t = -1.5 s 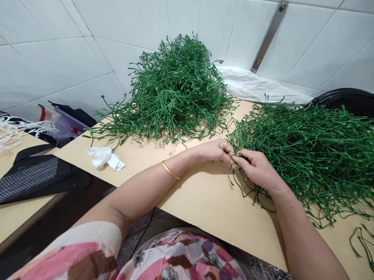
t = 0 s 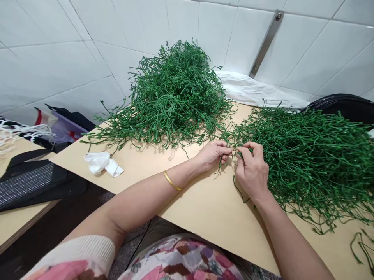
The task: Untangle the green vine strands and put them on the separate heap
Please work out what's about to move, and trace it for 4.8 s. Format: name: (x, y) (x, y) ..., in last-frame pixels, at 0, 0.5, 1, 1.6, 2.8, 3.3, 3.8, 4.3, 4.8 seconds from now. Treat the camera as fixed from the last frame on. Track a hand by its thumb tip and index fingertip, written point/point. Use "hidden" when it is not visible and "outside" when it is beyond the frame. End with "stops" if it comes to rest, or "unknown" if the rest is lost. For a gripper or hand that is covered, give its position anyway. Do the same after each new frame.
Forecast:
green vine strand: (233, 152) (234, 153) (233, 154) (237, 153) (237, 155) (234, 152) (231, 157) (243, 168) (292, 153)
left hand: (235, 151)/(227, 150) (236, 150)/(228, 151) (237, 151)/(228, 151) (237, 150)/(231, 150) (238, 149)/(236, 152) (232, 144)/(234, 142) (231, 144)/(231, 147) (246, 155)/(239, 159) (231, 142)/(233, 147)
right hand: (240, 156)/(235, 150) (235, 155)/(231, 151) (234, 158)/(233, 159) (235, 154)/(234, 162) (237, 156)/(240, 167) (234, 153)/(234, 160) (230, 160)/(224, 161) (235, 172)/(232, 181) (281, 150)/(270, 155)

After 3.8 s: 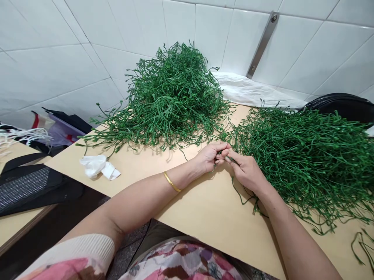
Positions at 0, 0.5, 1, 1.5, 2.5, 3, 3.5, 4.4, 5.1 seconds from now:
green vine strand: (230, 158) (242, 169) (289, 153) hidden hidden hidden hidden hidden hidden
tangled green vine strands: hidden hidden hidden (222, 143) (215, 143) (214, 148) (223, 148) (213, 144) (211, 153)
left hand: (229, 145)/(229, 148) (244, 155)/(237, 160) (229, 143)/(231, 148) (223, 144)/(224, 151) (215, 139)/(214, 140) (221, 144)/(220, 140) (228, 149)/(229, 138) (219, 142)/(214, 143) (221, 150)/(216, 147)
right hand: (229, 161)/(222, 162) (233, 173)/(230, 182) (278, 150)/(268, 156) (235, 164)/(239, 164) (226, 169)/(224, 164) (239, 160)/(232, 158) (230, 143)/(236, 135) (241, 150)/(236, 144) (241, 152)/(239, 141)

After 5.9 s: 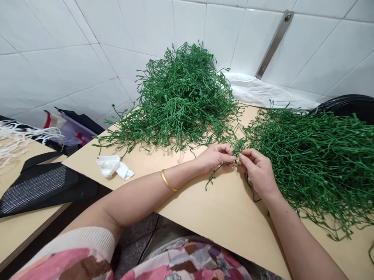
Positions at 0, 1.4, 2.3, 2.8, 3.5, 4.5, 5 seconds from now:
left hand: (239, 160)/(231, 157) (234, 159)/(236, 152) (234, 153)/(229, 152) (236, 158)/(234, 159) (239, 162)/(236, 163) (239, 152)/(235, 158) (236, 154)/(228, 151)
right hand: (239, 156)/(239, 158) (241, 155)/(243, 158) (257, 147)/(255, 151) (244, 154)/(245, 160) (242, 154)/(244, 159) (245, 158)/(244, 160) (249, 156)/(244, 153)

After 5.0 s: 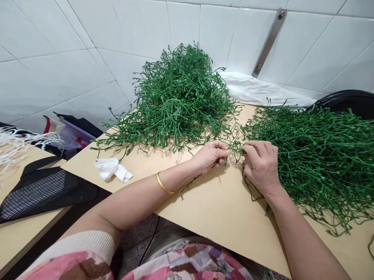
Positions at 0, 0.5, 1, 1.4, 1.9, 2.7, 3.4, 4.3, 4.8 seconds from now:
tangled green vine strands: (221, 158) (222, 160) (213, 155) (210, 156) (211, 157) (216, 163) stops
left hand: (233, 153)/(225, 149) (237, 154)/(229, 157) (229, 143)/(222, 144) (228, 147)/(221, 144) (226, 149)/(220, 145) (233, 155)/(226, 153) (234, 154)/(227, 155) (234, 157)/(227, 156) (236, 154)/(227, 156)
right hand: (247, 155)/(241, 151) (243, 155)/(243, 156) (232, 160)/(233, 159) (248, 155)/(245, 149) (244, 159)/(235, 154) (241, 158)/(233, 158) (232, 157)/(230, 155) (232, 160)/(231, 157) (231, 161)/(231, 158)

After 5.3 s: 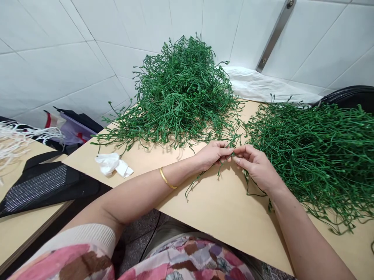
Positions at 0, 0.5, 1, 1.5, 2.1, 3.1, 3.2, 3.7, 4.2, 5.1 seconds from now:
left hand: (238, 151)/(229, 155) (240, 150)/(230, 154) (237, 151)/(230, 154) (233, 150)/(231, 153) (236, 158)/(230, 156) (240, 150)/(232, 159) (241, 148)/(232, 160) (238, 145)/(232, 158) (239, 146)/(232, 160) (239, 143)/(241, 147)
right hand: (232, 159)/(232, 155) (234, 157)/(232, 152) (234, 158)/(229, 155) (235, 157)/(228, 157) (237, 156)/(232, 156) (234, 156)/(231, 160) (233, 156)/(230, 160) (234, 154)/(235, 163) (236, 151)/(240, 163) (232, 150)/(236, 150)

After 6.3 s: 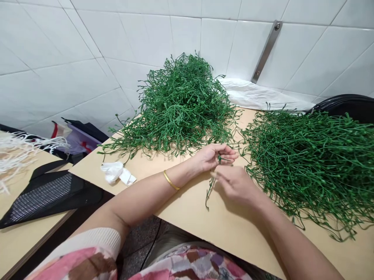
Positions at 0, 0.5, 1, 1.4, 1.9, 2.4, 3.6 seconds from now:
tangled green vine strands: (213, 176) (209, 171) (213, 168) (217, 166) stops
left hand: (227, 148)/(231, 152) (230, 157)/(227, 159) (232, 159)/(236, 163) (236, 159)/(229, 160) (233, 159)/(226, 158) (233, 160)/(228, 158) (237, 160)/(229, 163)
right hand: (218, 174)/(224, 184) (267, 149)/(280, 136) (240, 157)/(241, 149) (239, 159)/(237, 164) (250, 153)/(246, 155) (239, 160)/(231, 155) (235, 158)/(235, 165)

